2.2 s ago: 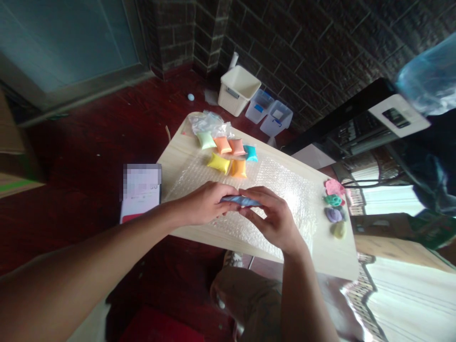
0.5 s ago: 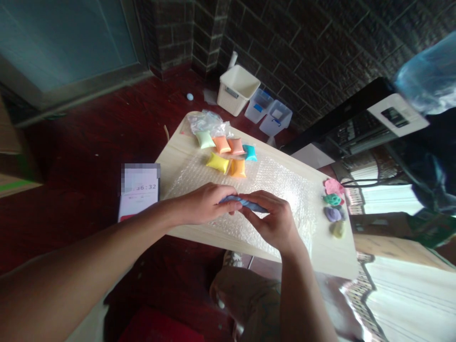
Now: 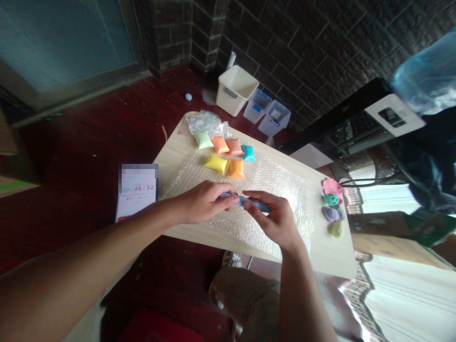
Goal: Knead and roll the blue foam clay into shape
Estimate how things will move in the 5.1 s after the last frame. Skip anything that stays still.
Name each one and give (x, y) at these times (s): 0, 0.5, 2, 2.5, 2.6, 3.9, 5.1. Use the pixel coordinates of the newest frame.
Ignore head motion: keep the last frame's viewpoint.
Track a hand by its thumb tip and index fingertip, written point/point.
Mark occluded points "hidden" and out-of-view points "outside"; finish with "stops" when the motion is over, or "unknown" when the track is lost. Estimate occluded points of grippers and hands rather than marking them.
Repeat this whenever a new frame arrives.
blue twisted foam clay roll: (244, 200) (242, 200) (243, 204) (239, 202) (242, 203) (239, 198) (243, 190)
left hand: (240, 201)/(235, 205) (241, 207)/(239, 198) (243, 202)/(240, 202) (242, 214)/(239, 206) (242, 209)/(236, 208) (241, 200)/(243, 196) (251, 198)/(247, 203)
right hand: (243, 206)/(241, 195) (240, 209)/(240, 194) (238, 214)/(240, 193) (238, 208)/(236, 202) (235, 213)/(238, 195) (238, 207)/(235, 205) (254, 189)/(249, 188)

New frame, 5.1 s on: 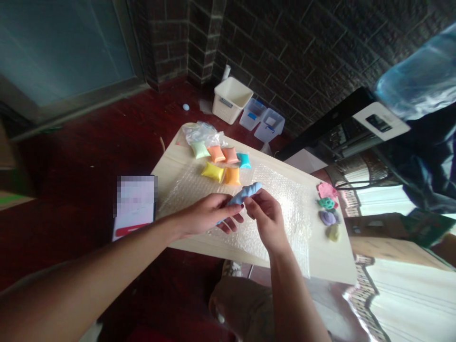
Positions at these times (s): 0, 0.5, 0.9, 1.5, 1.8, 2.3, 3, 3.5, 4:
blue twisted foam clay roll: (238, 199) (227, 205) (222, 209) (221, 206) (221, 207) (223, 214) (236, 204) (215, 218) (214, 217)
left hand: (246, 206)/(243, 211) (236, 221)/(223, 216) (238, 219)/(234, 209) (232, 211)/(228, 212) (235, 213)/(229, 216) (236, 205)/(227, 222) (239, 203)/(233, 216) (238, 197)/(235, 212) (239, 197)/(234, 213)
right hand: (248, 197)/(244, 196) (254, 197)/(250, 203) (242, 210)/(240, 205) (238, 210)/(236, 198) (236, 213)/(233, 207) (237, 214)/(234, 207) (241, 208)/(240, 201) stops

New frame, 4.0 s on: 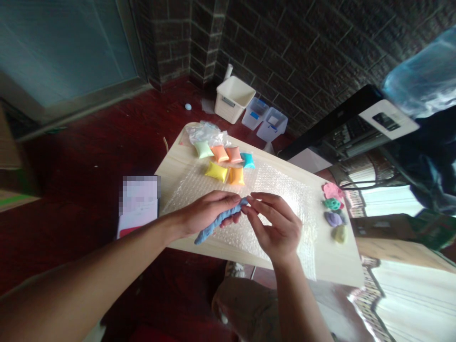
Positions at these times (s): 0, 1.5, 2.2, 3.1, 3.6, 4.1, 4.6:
blue twisted foam clay roll: (219, 219) (239, 214) (219, 219) (239, 213) (224, 216) (228, 201) (231, 202)
left hand: (245, 198)/(240, 214) (246, 211)/(241, 222) (243, 207)/(236, 223) (244, 207)/(232, 221) (242, 205)/(233, 219) (245, 205)/(244, 206) (246, 205)/(243, 211)
right hand: (248, 211)/(246, 199) (244, 208)/(243, 211) (243, 214)/(243, 210) (236, 222)/(242, 212) (241, 215)/(240, 207) (246, 208)/(249, 200) (247, 211)/(243, 203)

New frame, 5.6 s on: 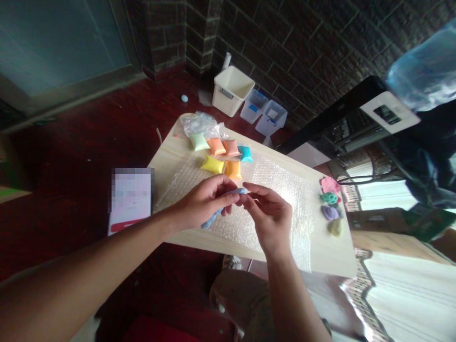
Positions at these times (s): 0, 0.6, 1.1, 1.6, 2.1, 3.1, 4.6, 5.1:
blue twisted foam clay roll: (221, 207) (210, 216) (208, 219) (207, 220) (210, 221) (226, 206) (231, 205) (226, 204)
left hand: (242, 195)/(238, 196) (240, 198)/(235, 212) (238, 199)/(232, 219) (239, 205)/(233, 220) (242, 214)/(238, 217) stops
right hand: (242, 199)/(244, 190) (240, 210)/(236, 197) (239, 214)/(234, 200) (237, 216)/(233, 201) (241, 209)/(235, 202) (237, 213)/(234, 197) (236, 214)/(231, 202) (238, 211)/(233, 203)

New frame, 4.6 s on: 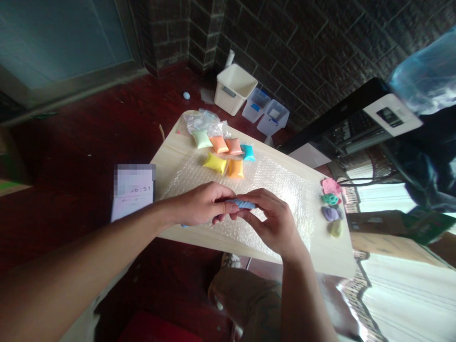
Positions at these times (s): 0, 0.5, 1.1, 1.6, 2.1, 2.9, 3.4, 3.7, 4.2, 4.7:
blue twisted foam clay roll: (234, 203) (230, 202) (219, 211) (237, 203) (216, 213) (220, 214) (235, 205) (233, 204) (237, 208) (238, 210)
left hand: (243, 208)/(237, 216) (243, 210)/(238, 216) (244, 203)/(237, 213) (242, 200)/(232, 214) (241, 199)/(231, 214) (243, 209)/(238, 213) (242, 215)/(238, 216) (240, 216)/(235, 219) (241, 215)/(239, 219) (243, 220)/(236, 223)

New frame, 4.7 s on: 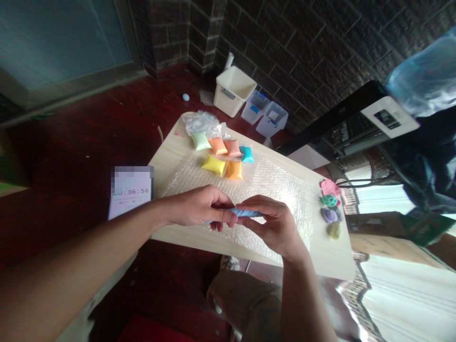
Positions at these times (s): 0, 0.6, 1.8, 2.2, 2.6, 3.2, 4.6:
blue twisted foam clay roll: (237, 212) (241, 210) (238, 206) (238, 206) (240, 205) (231, 202) (227, 200)
left hand: (242, 222)/(235, 225) (242, 211)/(239, 215) (242, 216)/(240, 207) (239, 214)/(240, 204) (239, 213)/(241, 202) (237, 209)/(237, 203) (237, 206)/(236, 200)
right hand: (237, 220)/(235, 209) (240, 218)/(239, 205) (242, 214)/(239, 206) (240, 212)/(239, 205) (242, 213)/(243, 203) (246, 207)/(240, 207) (246, 207)/(240, 206)

